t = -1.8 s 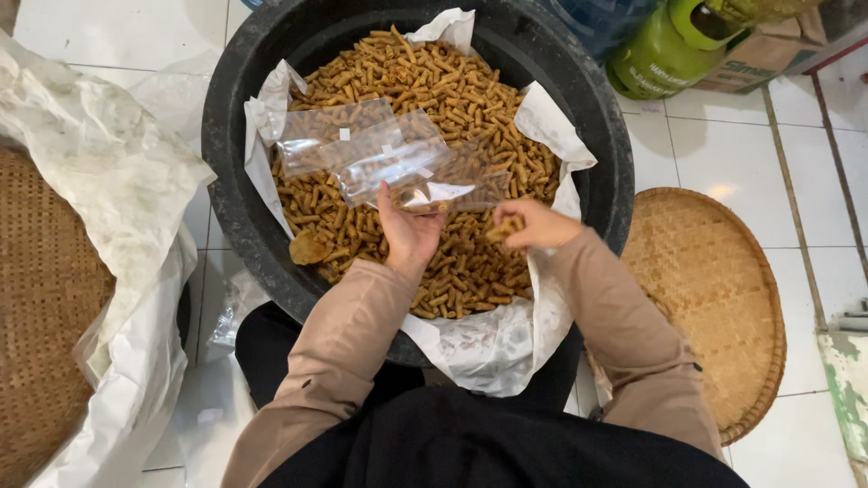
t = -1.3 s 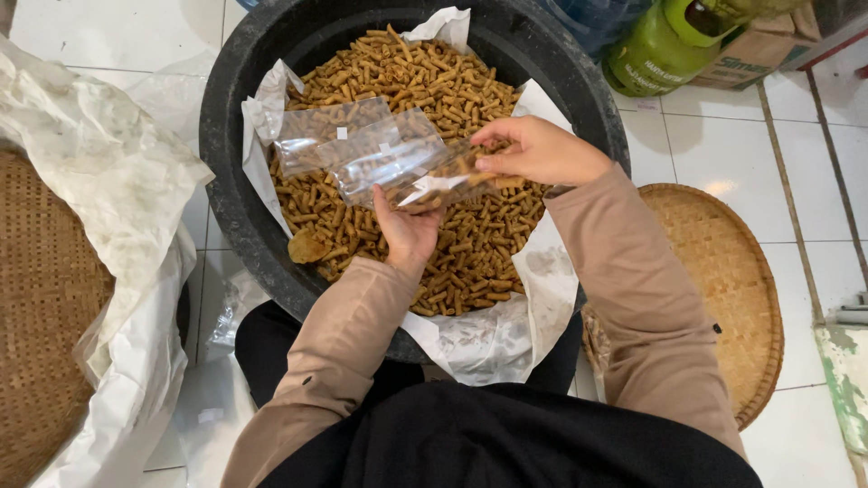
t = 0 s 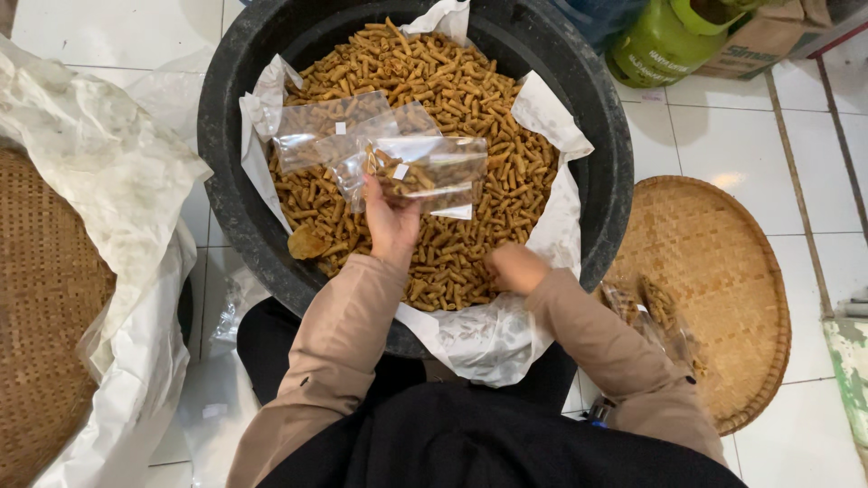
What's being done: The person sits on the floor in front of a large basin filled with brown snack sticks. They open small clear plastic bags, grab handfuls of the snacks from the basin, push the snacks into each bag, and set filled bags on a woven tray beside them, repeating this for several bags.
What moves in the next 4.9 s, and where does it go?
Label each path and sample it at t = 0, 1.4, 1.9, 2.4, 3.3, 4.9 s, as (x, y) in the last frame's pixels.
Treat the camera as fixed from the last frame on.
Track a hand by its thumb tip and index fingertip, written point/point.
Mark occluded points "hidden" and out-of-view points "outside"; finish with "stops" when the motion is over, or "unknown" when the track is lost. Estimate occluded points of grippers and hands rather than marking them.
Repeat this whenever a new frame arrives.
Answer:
small clear plastic bag: (425, 175) (542, 268) (717, 401) (705, 392) stops
stack of clear plastic bags: (217, 413) (217, 413) (217, 413) (217, 413) (217, 413) (268, 209)
left hand: (362, 176)/(385, 163) (492, 265)/(501, 273) (458, 237)/(458, 231) (377, 215)/(375, 205) (282, 372)/(263, 362) (139, 213)/(116, 220)
right hand: (496, 275)/(492, 270) (546, 319)/(567, 258) (720, 406)/(743, 393) (579, 307)/(576, 288) (517, 168)/(500, 155) (465, 181)/(465, 150)

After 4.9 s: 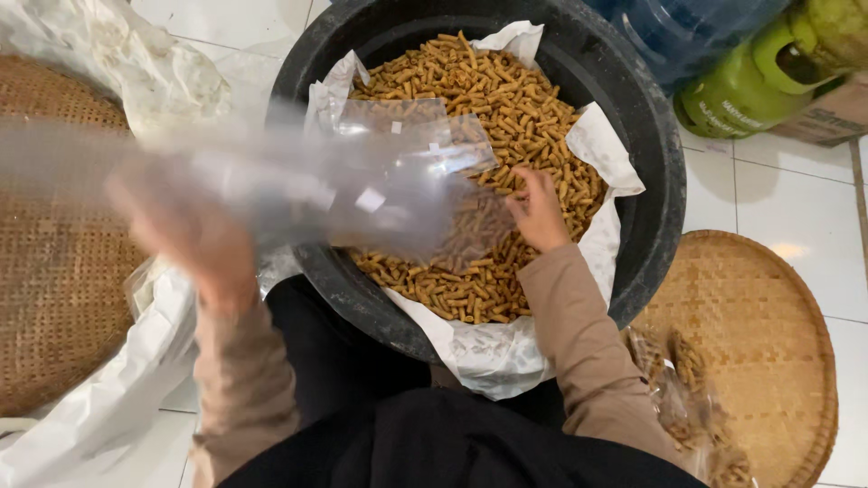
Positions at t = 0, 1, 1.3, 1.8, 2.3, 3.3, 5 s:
small clear plastic bag: hidden hidden hidden hidden hidden (536, 186) (268, 88)
stack of clear plastic bags: (319, 190) (424, 134) (410, 135) stops
left hand: (205, 174)/(185, 177) (439, 98)/(392, 53) (373, 95)/(331, 64) (391, 104)/(355, 74) (419, 109)/(422, 71) (518, 279)/(518, 214) (132, 58)/(183, 19)
right hand: (508, 199)/(514, 169) (505, 202)/(515, 173) (502, 205)/(512, 175) (510, 201)/(520, 172) (522, 184)/(533, 157) (523, 234)/(512, 210) (475, 322)/(457, 274)

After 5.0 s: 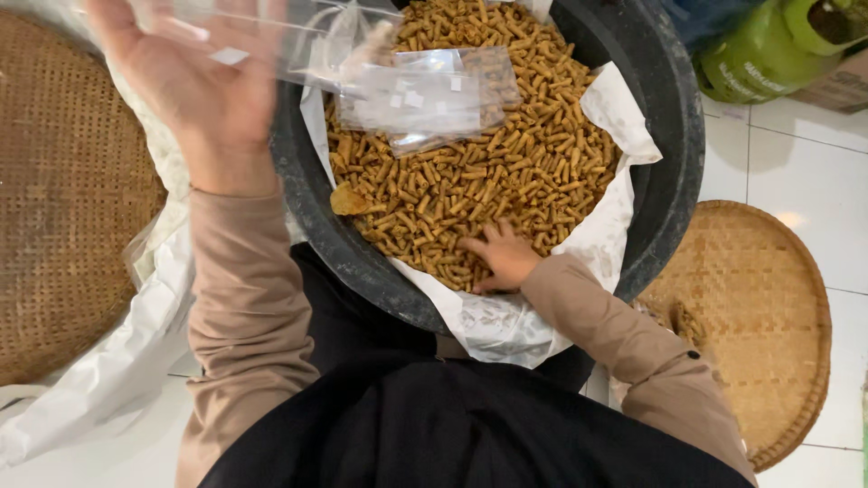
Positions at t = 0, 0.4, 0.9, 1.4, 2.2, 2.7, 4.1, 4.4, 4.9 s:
small clear plastic bag: (264, 38) (473, 106) (495, 145) (500, 130) (486, 143) (484, 138) (526, 155) (789, 186) (680, 339)
left hand: outside (417, 84)/(437, 89) (425, 131)/(447, 131) (421, 146)/(455, 139) (414, 131)/(457, 121) (414, 134)/(450, 122) (471, 135)/(482, 127) (504, 153)/(488, 110) (475, 125)/(472, 101)
right hand: (480, 292)/(462, 243) (487, 270)/(465, 259) (577, 191)/(586, 169) (566, 105)/(565, 99) (466, 293)/(446, 247) (511, 278)/(493, 266) (515, 225)/(511, 155) (705, 259)/(768, 207) (664, 339)/(688, 320)

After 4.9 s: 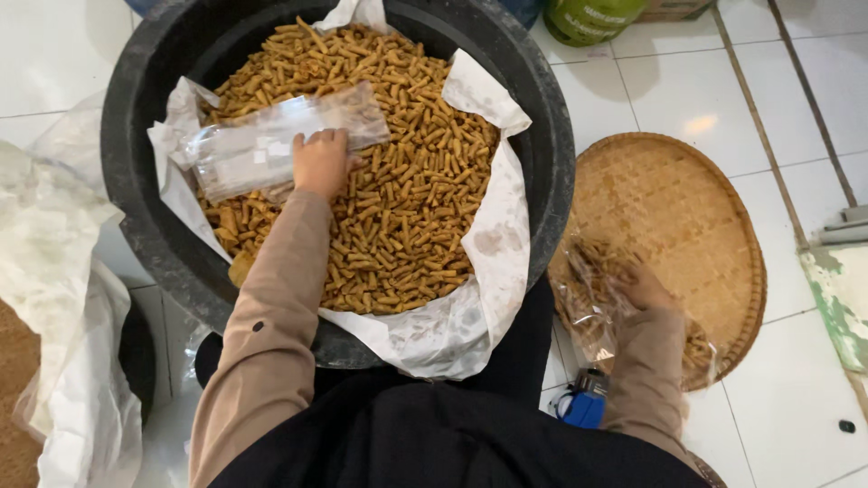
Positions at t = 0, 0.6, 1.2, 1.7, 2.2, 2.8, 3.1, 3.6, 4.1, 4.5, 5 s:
small clear plastic bag: (604, 278) (582, 273) stops
small clear plastic bag: hidden (331, 134) (379, 209) (383, 210) (323, 148) (383, 185) (338, 158) (372, 152) (370, 153) (355, 159) (358, 157)
left hand: (355, 150)/(343, 129) (349, 135)/(332, 133) (391, 172)/(363, 180) (426, 252)/(374, 179) (364, 222)/(285, 162) (362, 151)/(327, 114) (272, 144)/(258, 145) (303, 159)/(333, 162) (310, 166)/(340, 158) (306, 172)/(340, 158) (293, 170)/(336, 145)
right hand: (606, 278)/(621, 253) (502, 203)/(507, 170) (429, 172)/(420, 157) (426, 212)/(411, 195) (405, 237)/(374, 193) (403, 224)/(380, 181) (432, 232)/(439, 193) (465, 284)/(442, 236) (456, 183)/(452, 162) (395, 142)/(382, 109) (443, 294)/(416, 256)

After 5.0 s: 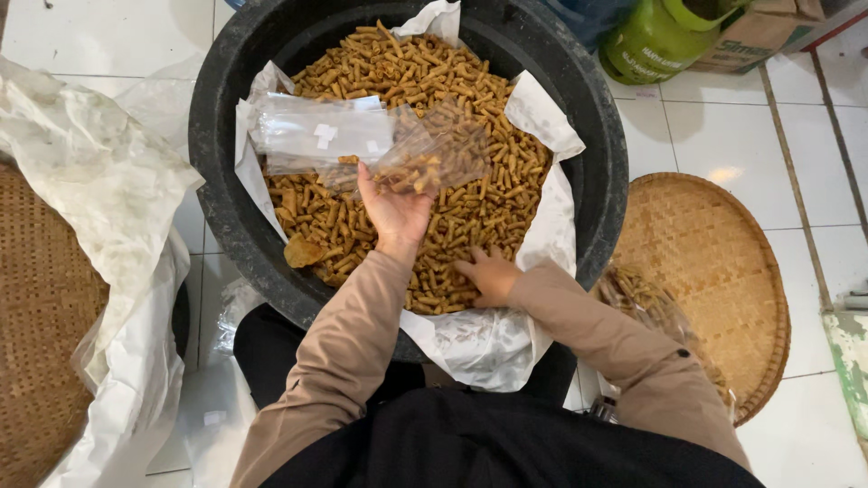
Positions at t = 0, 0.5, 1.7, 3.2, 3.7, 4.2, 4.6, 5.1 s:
small clear plastic bag: (427, 160) (425, 153) (422, 166) (666, 290) stops
small clear plastic bag: hidden hidden hidden hidden (457, 178) (467, 168) (492, 175) (444, 124)
left hand: (357, 164)/(398, 146) (361, 170)/(389, 156) (358, 169)/(381, 146) (423, 134)/(422, 130) (449, 139)/(431, 145) (474, 197)/(423, 175) (491, 270)/(467, 195) (445, 170)/(420, 122)
right hand: (474, 305)/(452, 263) (490, 247)/(478, 236) (491, 259)/(483, 255) (668, 306)/(684, 300) (548, 209)/(552, 181) (504, 197)/(491, 177) (475, 236)/(463, 212) (448, 192)/(424, 154)

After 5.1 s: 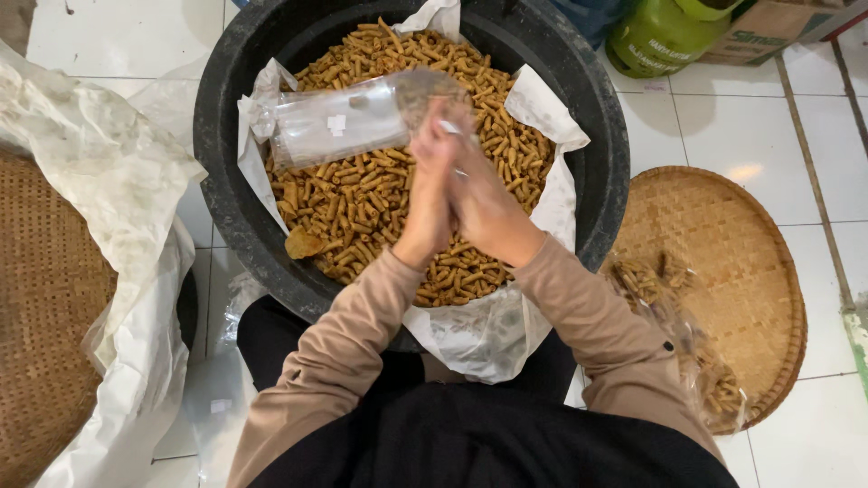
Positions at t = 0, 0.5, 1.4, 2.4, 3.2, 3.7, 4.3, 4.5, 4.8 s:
small clear plastic bag: (437, 115) (394, 149) (421, 149) (416, 146) (424, 151) (420, 151) (431, 152) (453, 160) (630, 149)
left hand: (437, 160)/(416, 115) (348, 113)/(322, 104) (345, 153)/(387, 138) (340, 161)/(377, 137) (348, 162)/(389, 142) (349, 166)/(388, 144) (354, 145)/(392, 130) (399, 144)/(420, 138) (434, 148)/(412, 120)
right hand: (442, 183)/(416, 145) (450, 189)/(449, 145) (470, 245)/(453, 214) (474, 140)/(481, 118) (492, 272)/(474, 253) (465, 131)/(449, 108) (454, 194)/(429, 151) (459, 195)/(448, 147) (629, 188)/(660, 149)

